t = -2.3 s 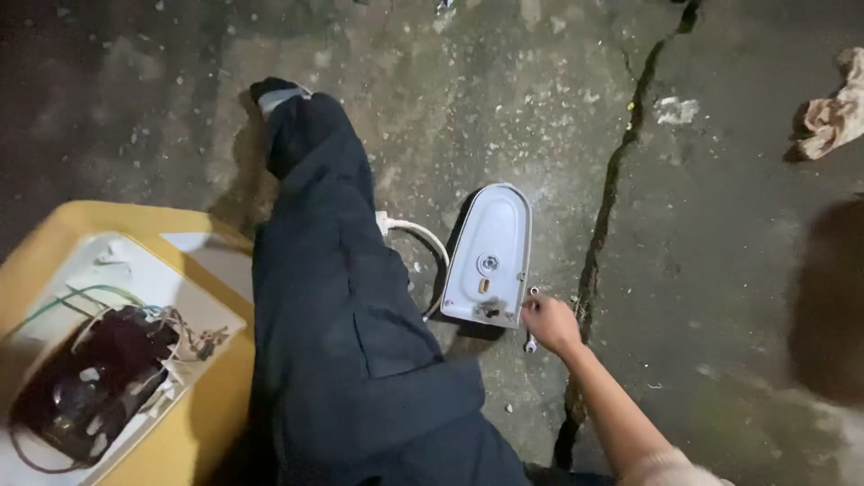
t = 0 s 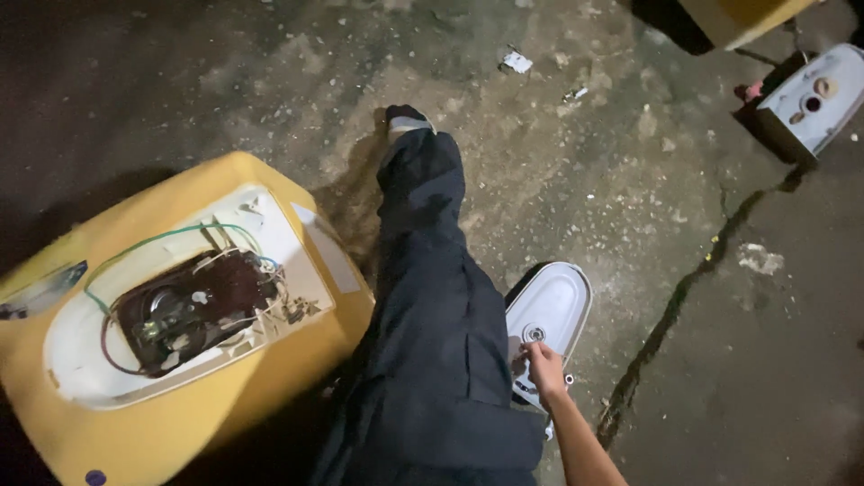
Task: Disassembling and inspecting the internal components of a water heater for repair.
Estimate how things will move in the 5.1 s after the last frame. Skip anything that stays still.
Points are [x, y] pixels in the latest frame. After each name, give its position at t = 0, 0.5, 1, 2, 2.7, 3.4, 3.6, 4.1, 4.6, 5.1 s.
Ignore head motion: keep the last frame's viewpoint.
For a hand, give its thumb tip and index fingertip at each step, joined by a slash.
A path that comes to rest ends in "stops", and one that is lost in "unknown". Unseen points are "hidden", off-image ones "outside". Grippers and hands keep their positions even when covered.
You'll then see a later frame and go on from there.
dark-handled screwdriver: hidden hidden outside outside outside outside outside outside [4, 378] [65, 346]
right hand: [531, 345]/[520, 352] [630, 371]/[619, 372] outside outside outside [121, 352]/[143, 342] [77, 358]/[82, 363] [64, 378]/[99, 362] [59, 390]/[96, 378] [112, 381]/[113, 375]

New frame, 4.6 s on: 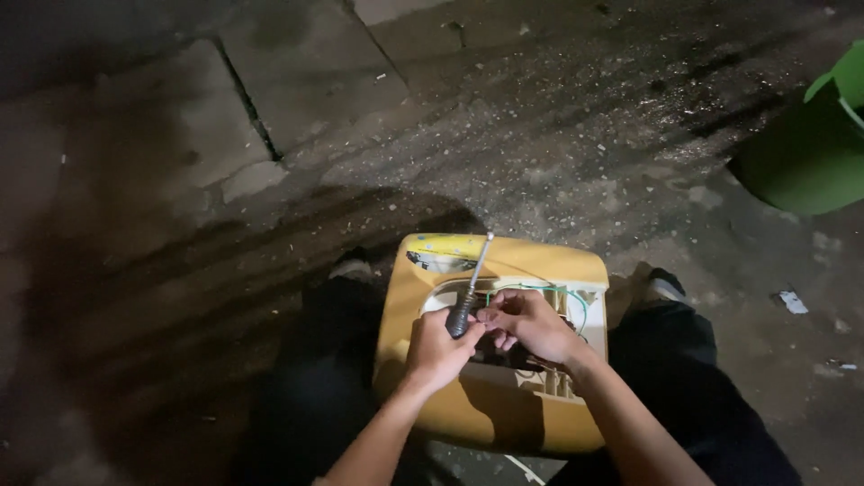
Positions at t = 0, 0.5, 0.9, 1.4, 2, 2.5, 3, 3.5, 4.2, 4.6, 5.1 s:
dark-handled screwdriver: [470, 292] [473, 290] [472, 290] [472, 287] [464, 284] [468, 282] [424, 277] [420, 289] [433, 287] [446, 288] [446, 294]
left hand: [483, 326]/[477, 330] [469, 325]/[467, 330] [465, 325]/[463, 330] [462, 320]/[460, 325] [453, 325]/[455, 324] [470, 312]/[457, 312] [423, 303]/[415, 302] [420, 308]/[408, 305] [448, 293]/[433, 272] [467, 300]/[452, 279] [464, 301]/[452, 284]
right hand: [483, 314]/[489, 319] [488, 325]/[476, 321] [491, 323]/[476, 332] [473, 336]/[470, 324] [479, 340]/[479, 326] [481, 332]/[482, 329] [477, 327]/[480, 325] [477, 331]/[482, 330] stops

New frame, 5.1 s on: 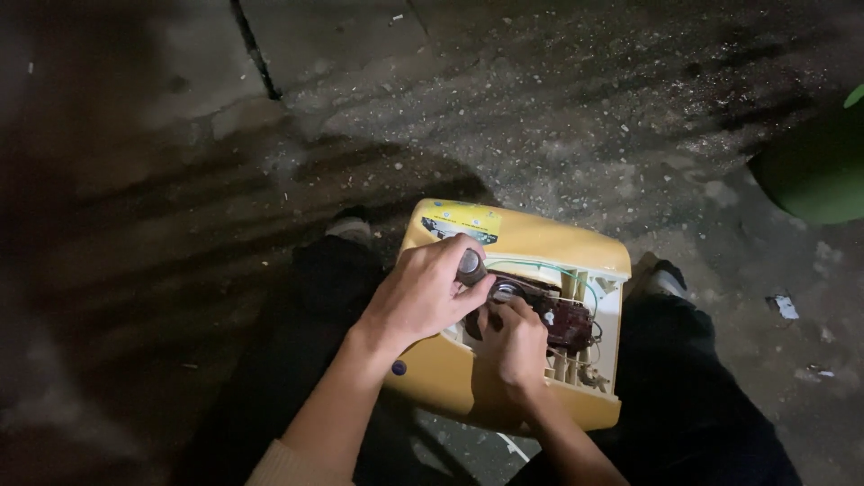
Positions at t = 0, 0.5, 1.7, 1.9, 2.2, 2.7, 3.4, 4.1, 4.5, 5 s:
dark-handled screwdriver: [473, 270] [480, 270] [511, 262] [516, 255] [506, 255] [521, 273] [511, 270] [507, 261] [506, 263] [511, 271]
left hand: [492, 281]/[479, 260] [501, 278]/[482, 259] [526, 286]/[517, 235] [515, 267]/[525, 225] [522, 270]/[527, 225] [484, 232]/[483, 215] [482, 247]/[479, 247] [466, 252]/[474, 253] [468, 252]/[475, 252] [480, 253]/[477, 256]
right hand: [482, 311]/[486, 314] [477, 315]/[482, 317] [501, 283]/[504, 260] [488, 278]/[494, 255] [493, 285]/[501, 257] [506, 291]/[565, 206] [531, 290]/[523, 234] [521, 269]/[526, 225] [506, 264]/[531, 236] [502, 270]/[540, 235]

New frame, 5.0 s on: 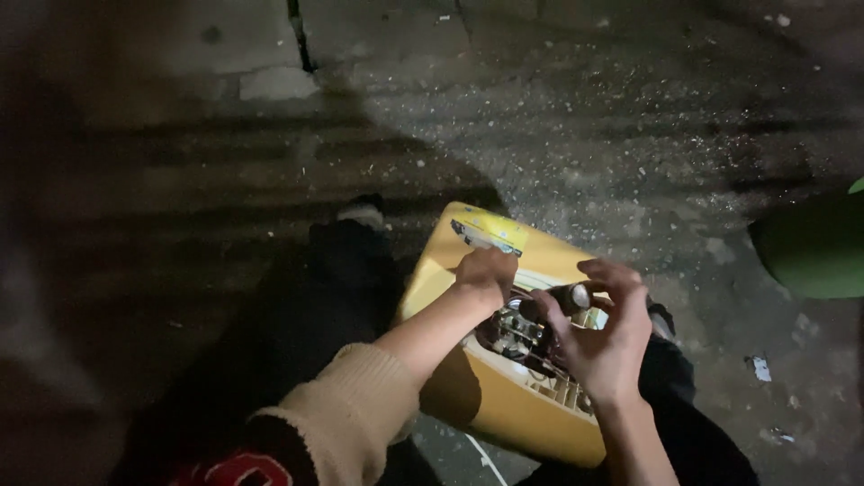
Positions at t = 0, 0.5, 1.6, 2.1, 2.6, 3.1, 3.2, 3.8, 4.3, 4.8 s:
dark-handled screwdriver: [552, 302] [553, 302] [536, 311] [550, 304] [542, 329] [540, 315] [548, 314] [539, 313] [531, 306] [556, 293]
left hand: [504, 275]/[498, 277] [503, 276]/[497, 276] [491, 280]/[488, 278] [497, 281]/[494, 282] [500, 281]/[493, 283] [499, 275]/[490, 280] [496, 267]/[490, 280] [491, 274]/[487, 282] [488, 271]/[488, 276] [571, 293]/[545, 283]
right hand: [542, 300]/[590, 273] [549, 307]/[584, 262] [556, 331]/[571, 270] [556, 324]/[579, 286] [557, 338]/[561, 290] [552, 325]/[578, 269] [543, 314]/[578, 272] [545, 307]/[573, 262] [543, 316]/[578, 256] [528, 303]/[566, 283]

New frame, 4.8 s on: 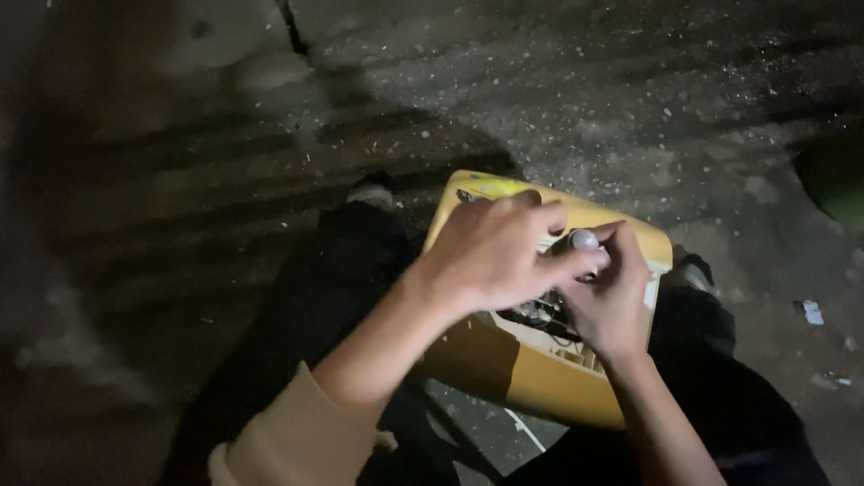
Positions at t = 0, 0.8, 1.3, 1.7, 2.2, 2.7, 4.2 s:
dark-handled screwdriver: [570, 248] [566, 275] [559, 267] [568, 264] [574, 266] [565, 261] [556, 256]
left hand: [584, 245]/[558, 240] [571, 274]/[605, 229] [572, 286]/[603, 249] [568, 284]/[589, 234] [524, 237]/[525, 228] [512, 246]/[521, 243] [494, 244]/[495, 255]
right hand: [542, 262]/[582, 238] [538, 289]/[543, 254] [533, 292]/[543, 262] [536, 285]/[545, 267] [546, 288]/[555, 261] [549, 290]/[545, 246] [525, 278]/[536, 250]

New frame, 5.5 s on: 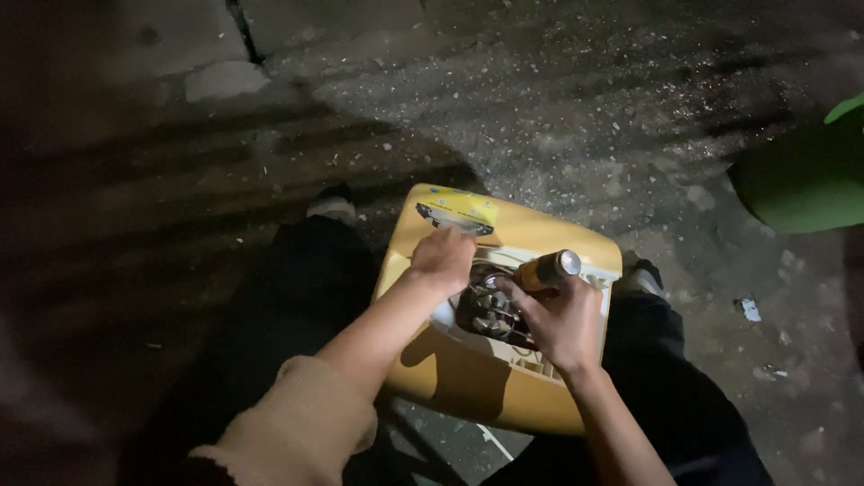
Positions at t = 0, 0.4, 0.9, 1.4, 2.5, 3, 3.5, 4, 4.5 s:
dark-handled screwdriver: [536, 274] [604, 322] [431, 323] [491, 307] [489, 308] [484, 310] [486, 289] [468, 273] [471, 276]
left hand: [459, 257]/[460, 260] [495, 310]/[504, 283] [447, 327]/[450, 324] [479, 334]/[472, 313] [481, 333]/[474, 311] [481, 339]/[470, 310] [471, 309]/[471, 286] [456, 297]/[453, 277] [458, 296]/[455, 277]
right hand: [498, 282]/[523, 274] [565, 321]/[581, 296] [526, 381]/[536, 333] [512, 360]/[515, 352] [509, 347]/[517, 346] [510, 348]/[517, 349] [569, 366]/[570, 351] [558, 343]/[560, 296] [544, 350]/[549, 296]

